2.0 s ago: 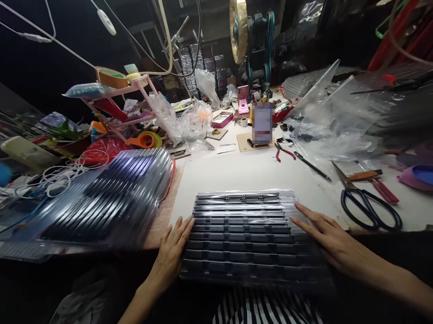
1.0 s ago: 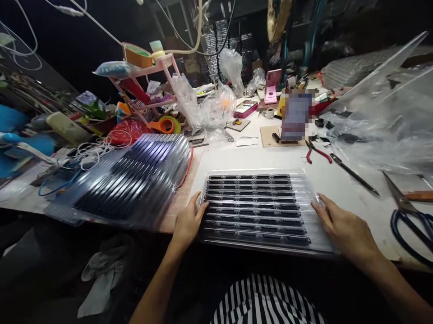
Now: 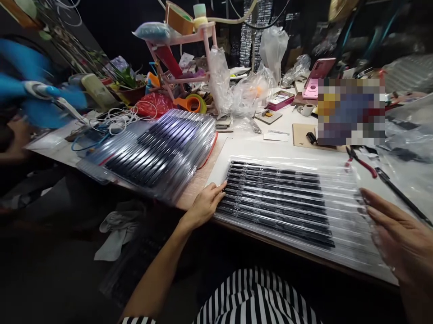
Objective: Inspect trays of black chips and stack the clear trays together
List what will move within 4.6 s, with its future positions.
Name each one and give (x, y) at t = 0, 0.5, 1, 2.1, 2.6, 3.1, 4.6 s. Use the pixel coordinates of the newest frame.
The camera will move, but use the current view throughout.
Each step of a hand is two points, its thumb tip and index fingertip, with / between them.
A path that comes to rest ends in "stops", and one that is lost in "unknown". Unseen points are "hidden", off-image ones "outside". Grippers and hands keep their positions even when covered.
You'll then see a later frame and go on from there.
empty clear ribbed tray: (291, 200) (331, 157) (349, 163) (338, 171) (312, 159) (298, 164) (351, 193)
left hand: (224, 192)/(228, 181) (213, 183)/(216, 176) (222, 192)/(224, 180) (243, 209)/(230, 182) unknown
right hand: (366, 206)/(360, 191) (408, 197)/(388, 180) (417, 215)/(395, 201) (417, 225)/(400, 206) outside/(413, 202) outside/(421, 208) outside

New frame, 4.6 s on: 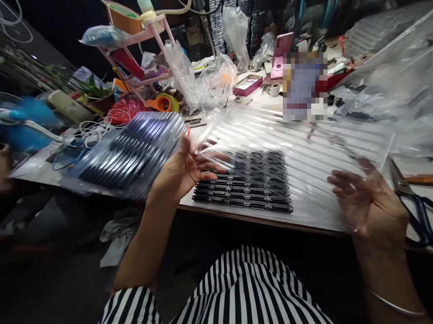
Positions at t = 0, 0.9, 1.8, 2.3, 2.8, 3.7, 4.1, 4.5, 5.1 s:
clear tray of black chips: (247, 180) (247, 180) (247, 180) (249, 206) (251, 194) (245, 183) (245, 183) (249, 182) (246, 182)
empty clear ribbed tray: (288, 162) (249, 180) (251, 176) (250, 204) hidden hidden hidden hidden hidden
left hand: (190, 134)/(218, 143) (186, 188)/(188, 178) (230, 178)/(223, 157) (181, 214)/(193, 199) (179, 189)/(185, 182) (238, 177)/(234, 155) (240, 179)/(235, 155) (238, 176)/(238, 155) (245, 179)/(240, 155)
right hand: (366, 178)/(361, 160) (302, 193)/(305, 177) (252, 176)/(255, 155) (332, 221)/(309, 199) (335, 198)/(319, 181) (246, 182)/(245, 162) (250, 172)/(250, 155) (280, 149)/(280, 150) (250, 182)/(249, 160)

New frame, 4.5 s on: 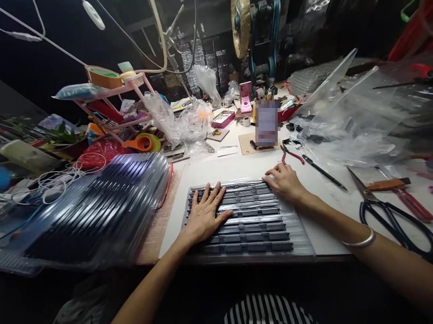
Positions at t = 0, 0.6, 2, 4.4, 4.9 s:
clear tray of black chips: (242, 215) (239, 216) outside hidden hidden
clear tray of black chips: hidden hidden hidden (82, 228) (74, 265)
empty clear ribbed tray: hidden hidden hidden (82, 224) (77, 261)
left hand: (230, 211)/(226, 187) (238, 212)/(228, 187) outside/(366, 298) (101, 259)/(89, 244) unknown
right hand: (264, 176)/(264, 176) (243, 216)/(238, 191) outside (208, 253)/(188, 251) (143, 197)/(149, 198)

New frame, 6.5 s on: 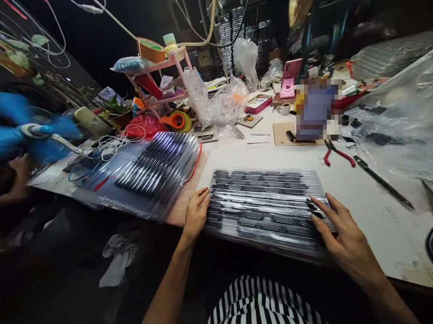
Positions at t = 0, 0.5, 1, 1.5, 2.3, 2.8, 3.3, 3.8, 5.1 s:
clear tray of black chips: (264, 205) (272, 207) (274, 205) (274, 205) (274, 205) (274, 205) (273, 202) (273, 201) (282, 243)
empty clear ribbed tray: (264, 203) (273, 205) (164, 143) (151, 160) stops
left hand: (209, 196)/(212, 190) (221, 200)/(224, 191) (163, 189)/(150, 175) (207, 198)/(210, 186) (247, 232)/(248, 209) (266, 230)/(267, 204) (227, 218)/(219, 194) (232, 227)/(224, 199) unknown
right hand: (316, 218)/(312, 198) (335, 219)/(331, 200) (371, 215)/(360, 193) (349, 220)/(341, 203) (349, 221)/(341, 205) (351, 220)/(342, 206) (352, 220)/(342, 205) (356, 227)/(343, 211) (375, 241)/(345, 238)

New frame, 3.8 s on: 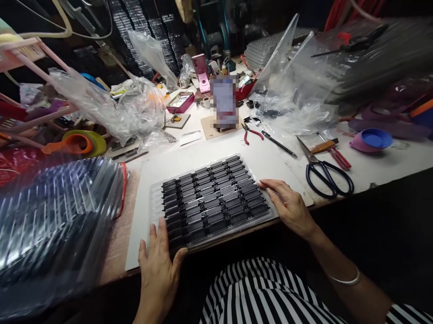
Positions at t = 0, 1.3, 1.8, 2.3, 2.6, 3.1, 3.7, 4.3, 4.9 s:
clear tray of black chips: (208, 200) (229, 233) (209, 221) (208, 226) (205, 221) (202, 218) (204, 219) (198, 207) (202, 211)
right hand: (269, 191)/(259, 182) (281, 195)/(267, 201) (279, 190)/(262, 176) (259, 194)/(259, 184) (256, 184)/(246, 177) (251, 186)/(251, 179) (253, 189)/(249, 175) (247, 182)/(240, 173) (252, 189)/(249, 182)

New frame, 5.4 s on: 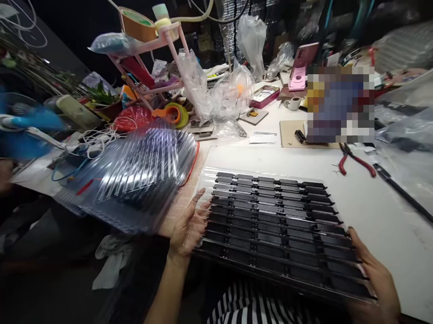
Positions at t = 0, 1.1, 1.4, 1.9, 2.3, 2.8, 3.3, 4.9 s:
clear tray of black chips: (269, 223) (274, 222) (271, 223) (270, 217) (272, 215) (266, 213) (264, 211) (270, 217)

